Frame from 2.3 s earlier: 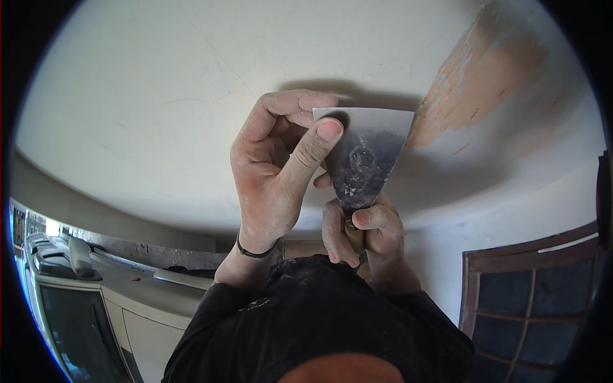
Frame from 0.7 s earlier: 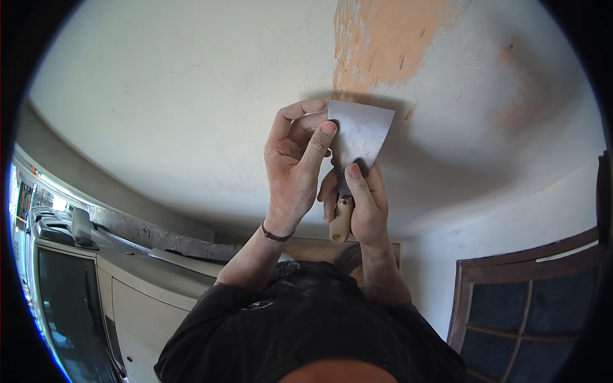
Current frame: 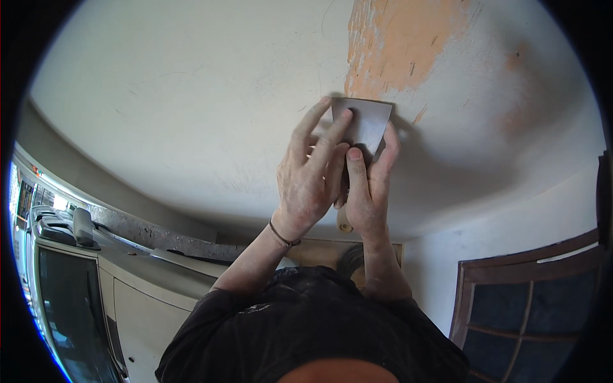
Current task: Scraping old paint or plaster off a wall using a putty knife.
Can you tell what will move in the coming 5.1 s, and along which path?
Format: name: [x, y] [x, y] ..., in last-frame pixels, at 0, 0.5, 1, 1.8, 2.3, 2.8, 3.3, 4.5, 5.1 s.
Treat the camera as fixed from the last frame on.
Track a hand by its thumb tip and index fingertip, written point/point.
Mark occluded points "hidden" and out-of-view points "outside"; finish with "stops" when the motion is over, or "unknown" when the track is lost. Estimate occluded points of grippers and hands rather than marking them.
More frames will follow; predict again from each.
left hand: [341, 146]/[345, 113] [360, 173]/[350, 121] [362, 177]/[348, 120] [362, 179]/[348, 125] [362, 176]/[351, 123] [363, 178]/[353, 123] [363, 177]/[349, 121] [356, 158]/[349, 102] [354, 165]/[348, 109]
right hand: [357, 150]/[380, 121] [362, 150]/[357, 134] [359, 151]/[354, 132] [359, 152]/[354, 138] [361, 150]/[360, 131] [364, 145]/[362, 132] [360, 146]/[357, 131] [364, 129]/[360, 118] [365, 136]/[365, 124]

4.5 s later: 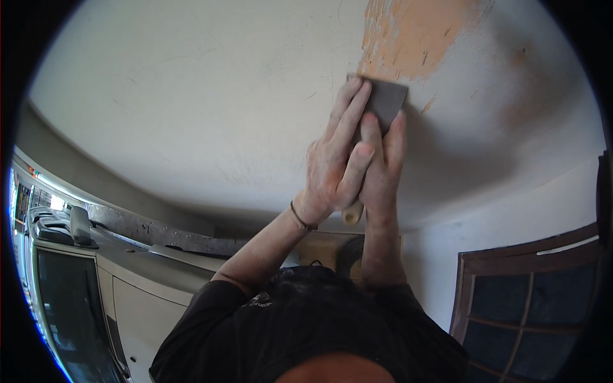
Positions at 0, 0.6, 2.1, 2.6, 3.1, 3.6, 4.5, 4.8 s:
putty knife with cream handle: [371, 124] [373, 133] [385, 118] [377, 128] [390, 113] [395, 104] [388, 97] [389, 98]
left hand: [367, 144]/[358, 89] [364, 152]/[357, 96] [376, 132]/[369, 77] [376, 137]/[368, 81] [381, 131]/[376, 72] [380, 124]/[378, 69] [380, 118]/[373, 60] [373, 112]/[374, 57]
right hand: [373, 116]/[368, 106] [374, 123]/[372, 112] [384, 109]/[386, 99] [385, 110]/[384, 104] [392, 101]/[389, 93] [396, 98]/[395, 87] [389, 94]/[391, 83] [390, 90]/[391, 83]

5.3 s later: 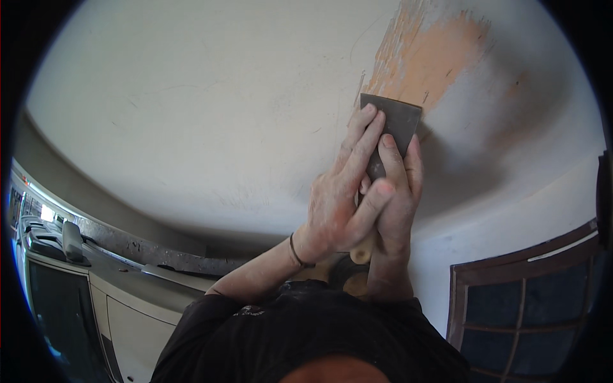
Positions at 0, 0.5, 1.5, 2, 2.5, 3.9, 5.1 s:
putty knife with cream handle: [382, 153] [380, 152] [394, 128] [387, 146] [397, 122] [403, 118] [391, 142]
left hand: [391, 178]/[373, 114] [394, 180]/[372, 111] [399, 154]/[385, 87] [392, 160]/[382, 95] [396, 144]/[388, 79] [401, 137]/[394, 74] [399, 170]/[382, 102]
right hand: [394, 141]/[387, 129] [386, 138]/[381, 119] [398, 118]/[397, 98] [400, 120]/[391, 108] [406, 110]/[401, 101] [411, 105]/[404, 102] [392, 124]/[391, 106]

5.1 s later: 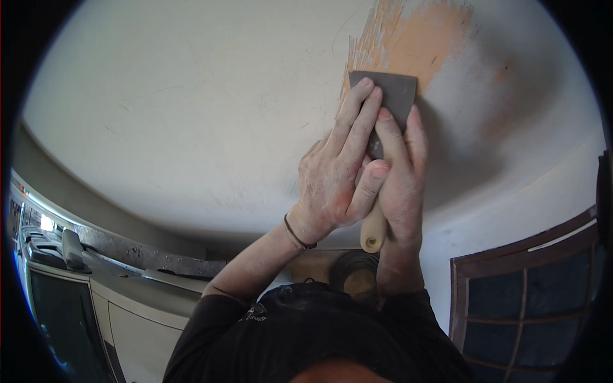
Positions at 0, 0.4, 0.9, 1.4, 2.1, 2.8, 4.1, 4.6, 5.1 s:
putty knife with cream handle: [380, 133] [386, 104] [386, 112] [385, 117] [401, 84] [385, 118] [406, 84] [386, 117] [393, 106]
left hand: [388, 160]/[369, 93] [397, 137]/[374, 64] [396, 132]/[375, 65] [400, 131]/[381, 62] [405, 113]/[389, 45] [389, 120]/[381, 61] [404, 100]/[399, 42] [392, 120]/[385, 61] [401, 116]/[388, 57]
right hand: [381, 115]/[380, 98] [378, 100]/[374, 76] [381, 95]/[383, 77] [395, 89]/[387, 77] [406, 74]/[395, 70] [392, 83]/[389, 80] [413, 65]/[404, 64] [394, 81]/[388, 82] [402, 75]/[391, 72]

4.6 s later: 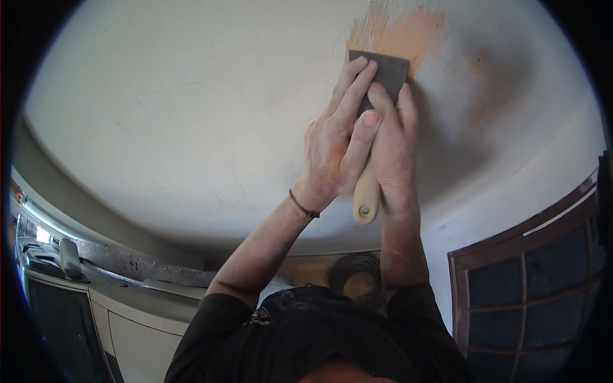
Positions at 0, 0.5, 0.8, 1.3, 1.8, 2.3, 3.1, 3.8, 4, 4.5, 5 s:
putty knife with cream handle: [375, 109] [381, 99] [383, 83] [391, 90] [375, 118] [379, 108] [358, 174] [352, 181] [358, 181] [369, 194] [356, 184]
left hand: [380, 109]/[371, 61] [388, 106]/[374, 57] [390, 93]/[376, 44] [389, 87]/[377, 44] [380, 123]/[370, 73] [379, 128]/[369, 77] [344, 166]/[328, 129] [341, 149]/[342, 144] [347, 147]/[348, 142] [338, 134]/[347, 135] [330, 160]/[327, 148]
right hand: [380, 78]/[375, 80] [387, 72]/[377, 72] [389, 59]/[378, 62] [388, 68]/[381, 68] [381, 91]/[374, 85] [384, 97]/[376, 96] [369, 152]/[365, 142] [343, 191]/[345, 164] [346, 199]/[340, 175] [367, 217]/[338, 204] [356, 199]/[353, 193]

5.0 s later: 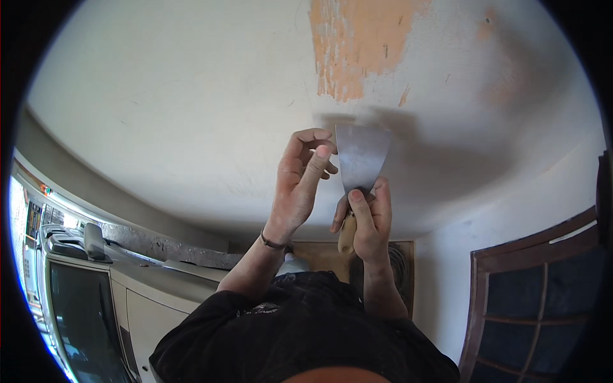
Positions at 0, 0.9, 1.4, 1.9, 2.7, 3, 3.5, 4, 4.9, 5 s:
putty knife with cream handle: [358, 174] [339, 159] [337, 155] [335, 157] [342, 156] [348, 153] [347, 129] [345, 133] [348, 142] [347, 142]
left hand: [324, 147]/[325, 134] [321, 148]/[310, 118] [322, 148]/[320, 121] [323, 152]/[318, 120] [329, 154]/[323, 124] [336, 151]/[327, 114] [334, 131]/[316, 89] [330, 140]/[318, 99] [333, 155]/[327, 115] [332, 155]/[326, 116]
right hand: [357, 190]/[356, 183] [338, 171]/[335, 162] [337, 166]/[335, 163] [334, 168]/[335, 169] [338, 164]/[334, 157] [345, 159]/[344, 139] [345, 134]/[347, 119] [347, 132]/[345, 118] [347, 138]/[350, 136] [347, 138]/[349, 136]

